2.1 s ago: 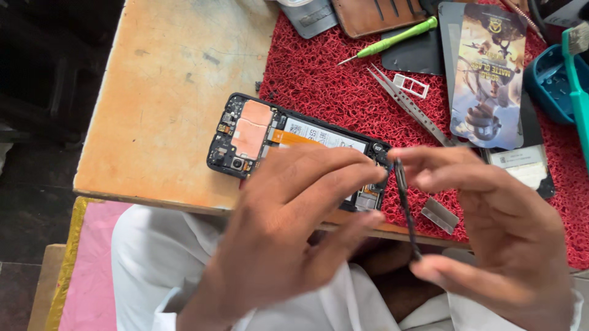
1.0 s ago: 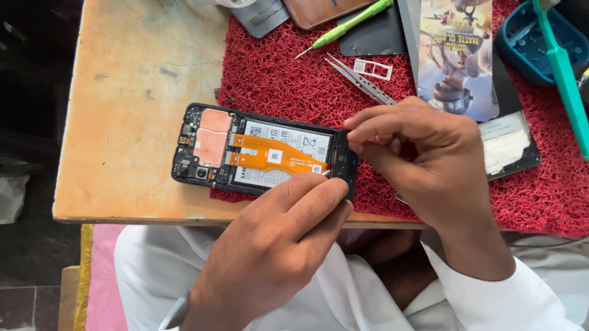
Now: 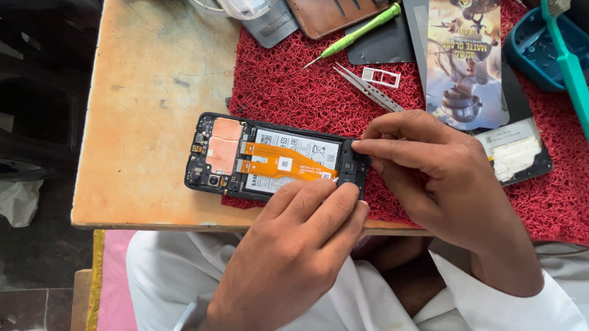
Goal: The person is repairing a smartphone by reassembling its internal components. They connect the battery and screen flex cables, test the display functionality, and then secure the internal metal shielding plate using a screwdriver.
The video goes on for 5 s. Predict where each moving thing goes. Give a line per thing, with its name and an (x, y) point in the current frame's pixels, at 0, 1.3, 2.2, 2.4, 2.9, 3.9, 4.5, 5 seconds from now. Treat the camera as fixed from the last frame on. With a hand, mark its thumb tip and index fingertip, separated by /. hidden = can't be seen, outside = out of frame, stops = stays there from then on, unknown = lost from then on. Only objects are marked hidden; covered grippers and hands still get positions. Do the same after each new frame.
left hand: (349, 241)/(356, 203) (332, 248)/(313, 241) (347, 237)/(359, 223) (347, 233)/(363, 222) (340, 228)/(351, 214) (340, 223)/(353, 209) (340, 224)/(353, 208) (333, 229)/(343, 213)
right hand: (381, 164)/(362, 147) (352, 207)/(350, 174) (372, 177)/(367, 140) (374, 170)/(364, 142) (360, 203)/(357, 134) (357, 196)/(357, 144) (357, 193)/(352, 162) (392, 196)/(358, 184)

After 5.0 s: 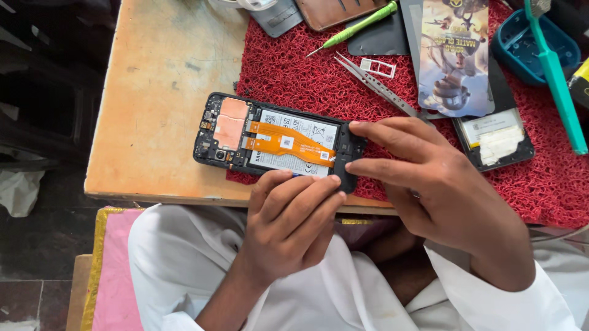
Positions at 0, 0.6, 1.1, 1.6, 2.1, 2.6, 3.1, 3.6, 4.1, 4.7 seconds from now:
green screwdriver: (357, 28) (357, 28) (357, 28) (346, 30) outside (509, 66) (511, 110) (539, 286) outside outside
left hand: (331, 209)/(340, 193) (327, 222)/(323, 222) (331, 225)/(318, 223) (317, 216)/(322, 206) (300, 220)/(309, 207) (321, 234)/(319, 229) (322, 226)/(308, 227) (429, 279)/(430, 262) (458, 312)/(434, 311) (475, 279)/(467, 278)
right hand: (386, 180)/(354, 166) (386, 189)/(352, 176) (466, 121)/(469, 101) (345, 36)/(334, 18) outside (525, 68)/outside (460, 96)/(445, 91) (462, 269)/(476, 255) (489, 326)/outside (493, 270)/(548, 291)

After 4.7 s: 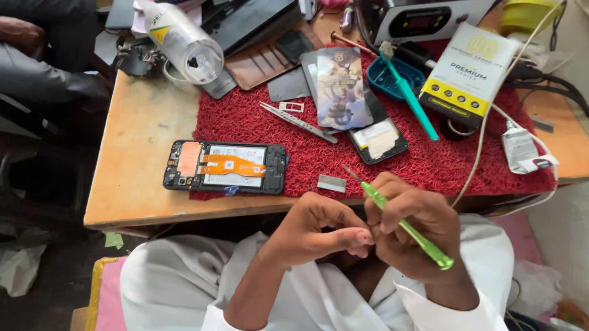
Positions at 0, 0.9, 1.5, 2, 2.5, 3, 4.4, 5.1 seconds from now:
green screwdriver: (405, 225) (457, 138) (468, 138) (459, 134) (503, 128) (349, 64) (291, 78) (289, 79)
blue plastic screw container: (396, 80) (397, 91) (397, 86) (284, 103) (237, 110) (241, 114) stops
teal toothbrush: (409, 94) (421, 97) (440, 89) (428, 91) (401, 102) hidden hidden hidden
printed matte glass card: (341, 88) (323, 76) (319, 76) (336, 72) (338, 64) stops
left hand: (364, 236)/(365, 241) (377, 110)/(376, 84) (393, 119)/(398, 48) (287, 135)/(271, 73) (254, 137)/(218, 83) (217, 143)/(194, 104) (196, 141)/(184, 125) unknown
right hand: (363, 222)/(386, 223) (439, 121)/(453, 123) (452, 117)/(464, 124) (440, 123)/(453, 121) (490, 111)/(478, 99) (332, 87)/(342, 38) (281, 96)/(281, 88) (280, 94)/(280, 88)

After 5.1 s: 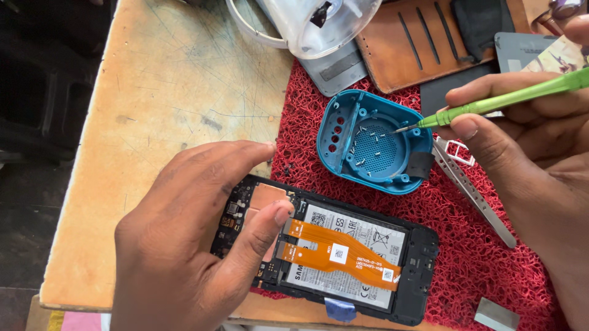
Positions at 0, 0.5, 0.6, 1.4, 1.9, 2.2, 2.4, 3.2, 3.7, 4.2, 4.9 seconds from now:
green screwdriver: (506, 99) (499, 103) (499, 103) (503, 106) (516, 114) (510, 120) (507, 130) (501, 131) (501, 129) (502, 128) (533, 121)
right hand: (462, 120)/(459, 102) (458, 122)/(457, 104) (458, 121)/(454, 105) (460, 122)/(461, 102) (484, 127)/(481, 106) (463, 139)/(467, 113) (452, 150)/(455, 124) (449, 151)/(452, 123) (452, 148)/(459, 119) (450, 150)/(455, 119) (570, 111)/(513, 104)

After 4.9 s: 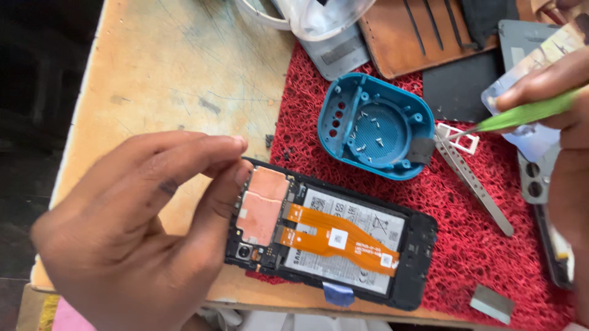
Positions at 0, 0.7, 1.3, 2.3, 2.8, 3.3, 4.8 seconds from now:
green screwdriver: (543, 109) (412, 122) (398, 119) (448, 250) outside (556, 261) (533, 290)
left hand: (235, 165)/(224, 139) (189, 132)/(169, 116) (186, 137)/(166, 121) (196, 130)/(182, 126) (193, 132)/(180, 125) (199, 132)/(190, 126) (212, 133)/(200, 135)
right hand: (583, 98)/(524, 91) (403, 143)/(411, 124) (398, 138)/(400, 109) (437, 262)/(432, 240) outside/(566, 208) (535, 265)/(519, 239) (485, 276)/(498, 233)

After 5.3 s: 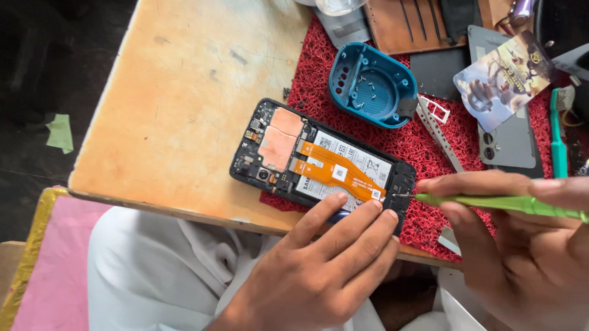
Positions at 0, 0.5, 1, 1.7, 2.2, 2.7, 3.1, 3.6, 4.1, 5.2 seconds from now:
green screwdriver: (502, 203) (505, 196) (448, 118) (259, 9) (495, 8) (529, 170) (498, 191) (495, 202) (510, 220) (493, 191)
left hand: (375, 270)/(390, 239) (388, 254)/(401, 222) (391, 249)/(397, 223) (388, 254)/(404, 223) (384, 254)/(399, 223) (387, 244)/(405, 226) (396, 235)/(398, 223) (396, 234)/(401, 221) (392, 249)/(409, 221) (394, 248)/(403, 213)
right hand: (446, 207)/(458, 194) (450, 193)/(468, 184) (426, 198)/(463, 171) (281, 44)/outside (474, 36)/(450, 44) (474, 193)/outside (453, 198)/(450, 185) (446, 206)/(450, 187) (450, 211)/(480, 183) (445, 200)/(518, 167)

